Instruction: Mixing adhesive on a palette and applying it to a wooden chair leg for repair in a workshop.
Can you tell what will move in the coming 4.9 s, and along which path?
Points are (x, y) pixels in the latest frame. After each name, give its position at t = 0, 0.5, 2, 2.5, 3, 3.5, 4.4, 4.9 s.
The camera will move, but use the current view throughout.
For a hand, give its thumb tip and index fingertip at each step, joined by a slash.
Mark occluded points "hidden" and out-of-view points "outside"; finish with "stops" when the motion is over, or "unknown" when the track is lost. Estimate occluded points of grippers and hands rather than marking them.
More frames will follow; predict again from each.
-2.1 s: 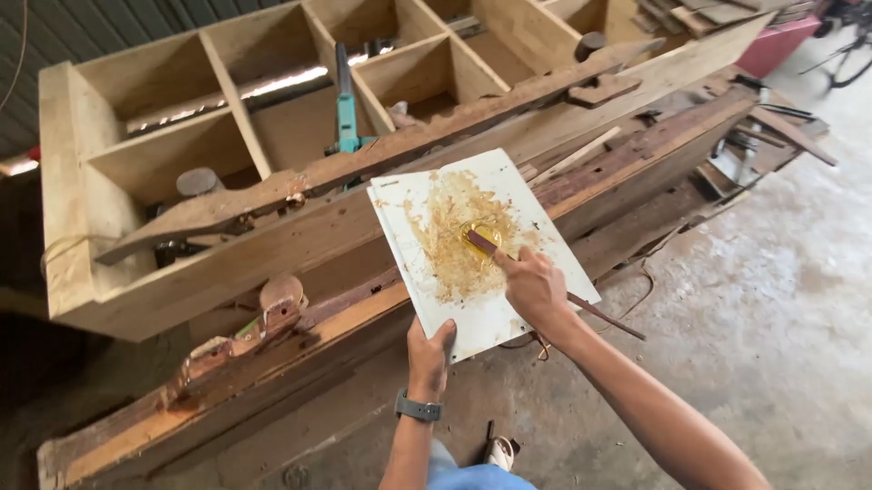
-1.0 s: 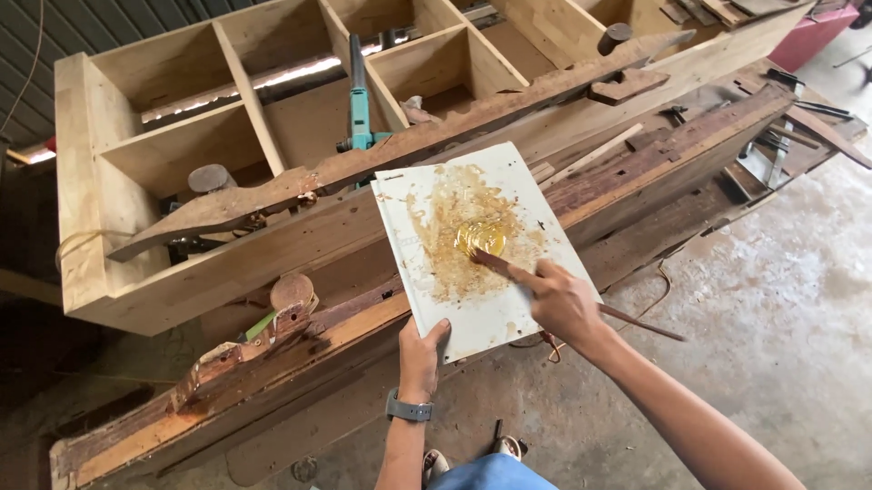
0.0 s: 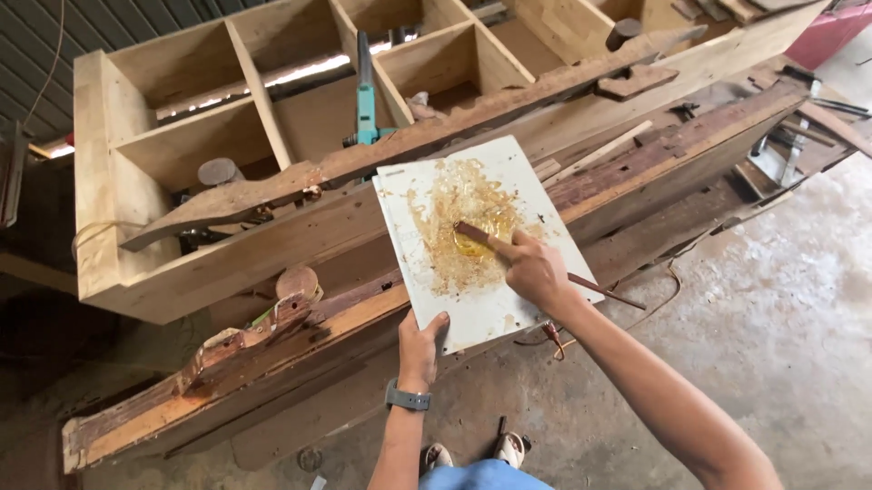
long thin wooden mixing stick: (550, 269) (613, 288) (566, 277) (554, 284) (564, 266) (537, 196) (555, 226) (601, 229)
left hand: (458, 309)/(448, 304) (454, 310)/(444, 307) (449, 311)/(441, 307) (431, 308)/(423, 308) (409, 293)/(384, 280) (396, 241)/(398, 256) (408, 245)/(400, 260) (409, 245)/(399, 259)
right hand: (495, 254)/(486, 243) (570, 285)/(545, 265) (523, 262)/(502, 247) (511, 271)/(488, 237) (525, 241)/(515, 238) (492, 208)/(489, 210) (497, 242)/(501, 251) (549, 233)/(553, 244)

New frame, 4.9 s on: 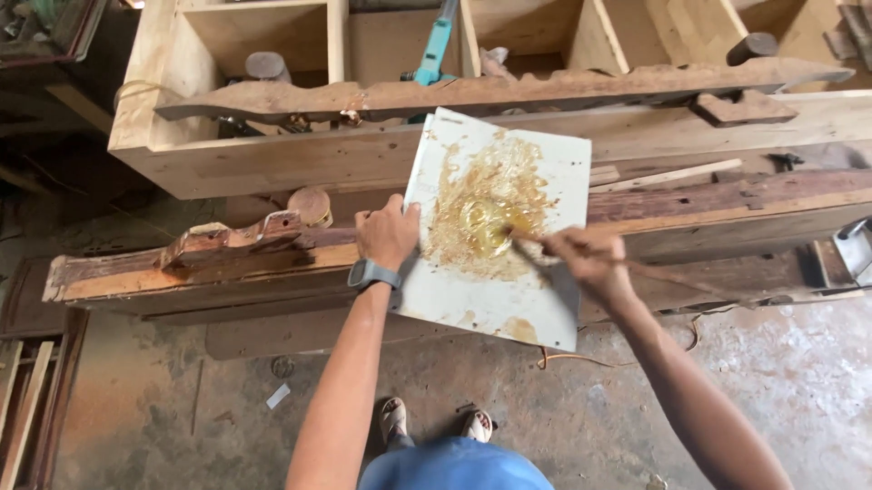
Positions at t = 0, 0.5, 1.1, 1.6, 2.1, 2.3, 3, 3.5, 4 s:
long thin wooden mixing stick: (620, 261) (647, 248) (617, 223) (601, 217) (594, 229) (584, 231) (585, 242) (622, 274) (608, 287)
right hand: (562, 245)/(562, 258) (565, 224)/(564, 227) (539, 222)/(542, 224) (528, 207)/(536, 226) (525, 227)/(526, 231) (521, 206)/(521, 229) (537, 235)/(533, 231) (538, 251)/(535, 249) (559, 255)/(560, 260)

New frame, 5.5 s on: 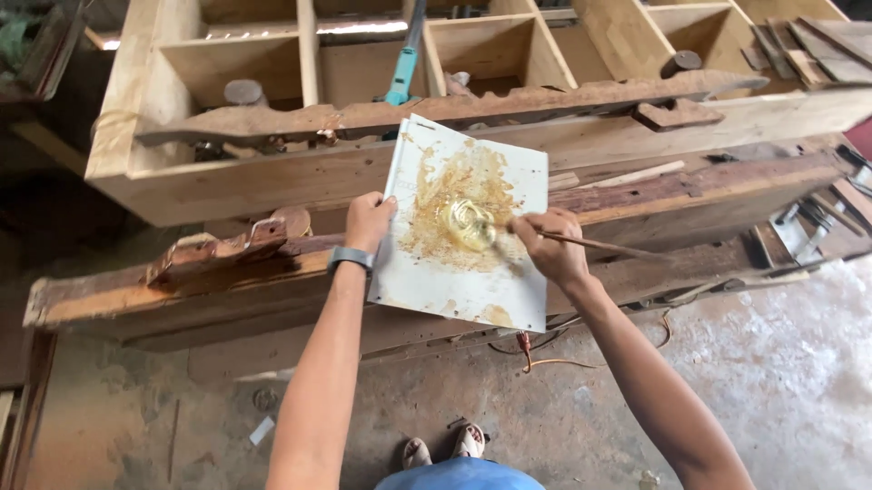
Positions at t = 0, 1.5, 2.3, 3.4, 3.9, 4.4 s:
white glue-stained palette sheet: (466, 225) (760, 364) outside outside outside outside
long thin wooden mixing stick: (579, 241) outside outside outside outside outside
left hand: (394, 204)/(393, 211) (681, 305)/(680, 314) outside outside outside outside
right hand: (512, 227)/(519, 243) (838, 425)/(831, 428) outside outside outside outside

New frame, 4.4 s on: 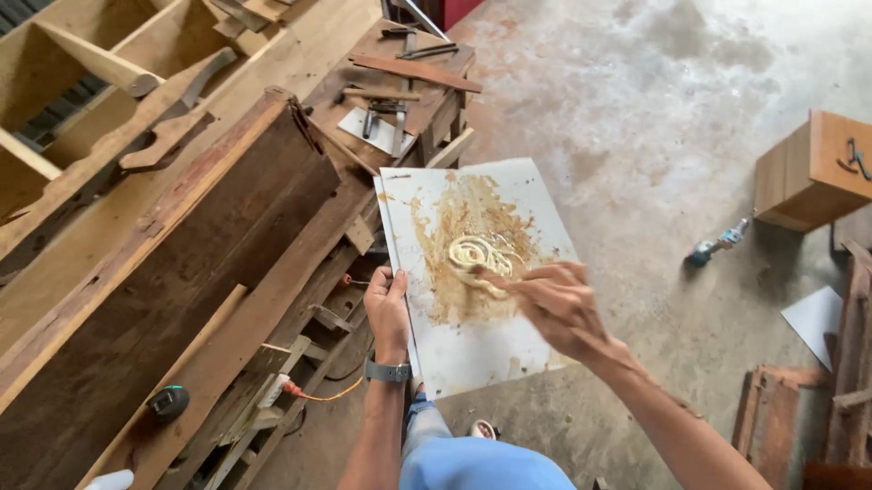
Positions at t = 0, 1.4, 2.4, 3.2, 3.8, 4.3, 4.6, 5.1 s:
white glue-stained palette sheet: (481, 275) (427, 274) (385, 280) (370, 272) (384, 279) (380, 278) (385, 278) (379, 265)
long thin wooden mixing stick: (586, 338) (551, 285) (525, 263) (493, 302) (483, 282) (516, 251) (526, 244) (490, 242)
left hand: (401, 271)/(407, 282) (333, 289)/(341, 299) (289, 311)/(298, 320) (277, 301)/(287, 310) (282, 303)/(289, 311) (274, 305)/(281, 311) (275, 301)/(281, 309) (271, 286)/(277, 295)
right hand: (518, 295)/(512, 293) (477, 266)/(474, 267) (446, 267)/(442, 263) (416, 297)/(408, 294) (406, 284)/(398, 284) (433, 265)/(425, 261) (446, 266)/(437, 268) (410, 267)/(410, 271)

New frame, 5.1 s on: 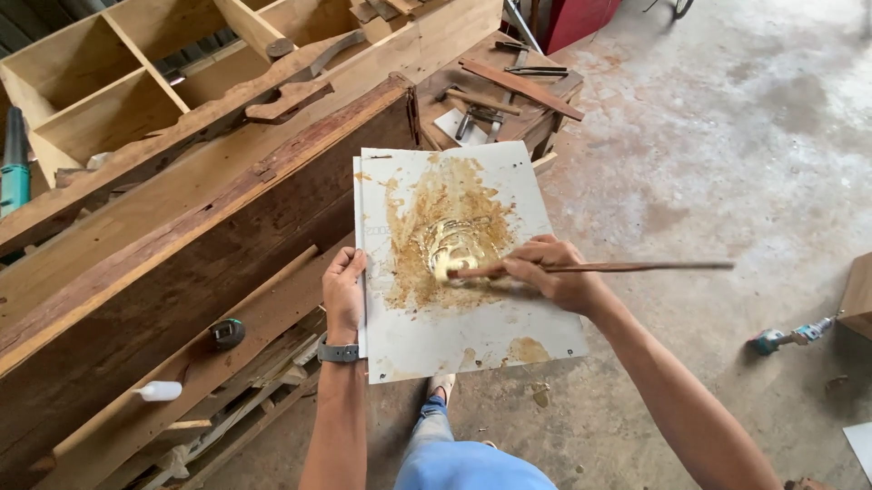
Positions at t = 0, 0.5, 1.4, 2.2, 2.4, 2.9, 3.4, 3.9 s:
white glue-stained palette sheet: (463, 261) (488, 264) (575, 205) (767, 259) outside outside outside outside
long thin wooden mixing stick: (590, 268) (614, 257) (682, 249) (870, 349) outside outside outside outside
left hand: (362, 253)/(365, 263) (394, 241)/(397, 251) (507, 155)/(503, 162) (707, 192)/(699, 200) (806, 226)/(795, 233) outside outside outside
right hand: (502, 271)/(499, 274) (533, 244)/(526, 253) (614, 192)/(613, 191) (855, 268)/(842, 265) outside outside outside outside

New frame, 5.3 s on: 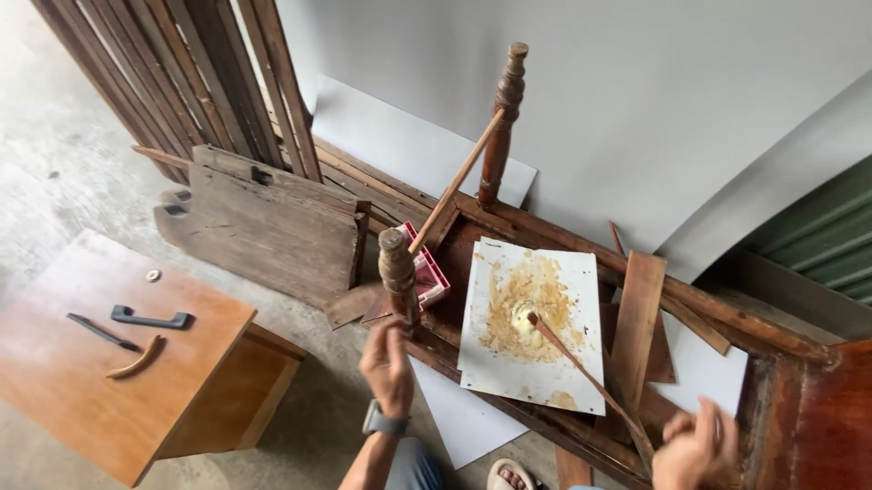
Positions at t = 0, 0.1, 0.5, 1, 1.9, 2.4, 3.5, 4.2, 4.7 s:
long thin wooden mixing stick: (593, 381) (593, 381) (593, 381) (593, 381) (593, 381) (593, 381) (595, 357) (595, 364) (601, 370)
light wooden chair rung: (456, 181) (456, 181) (459, 173) (459, 174) (462, 192) (470, 238) (453, 334) (447, 347) (474, 328)
left hand: (395, 330)/(405, 321) (356, 314)/(351, 280) (401, 211)/(420, 190) (391, 211)/(416, 193) (389, 211)/(408, 194) (397, 235)/(375, 194) (462, 354)/(448, 353) (468, 344)/(462, 335) (471, 331)/(473, 331)
right hand: (704, 398)/(701, 402) (633, 329)/(630, 329) (438, 188)/(415, 192) (449, 187)/(419, 194) (470, 198)/(439, 200) (461, 254)/(438, 265) (594, 365)/(600, 372) (599, 378)/(590, 380) (603, 384)/(595, 384)

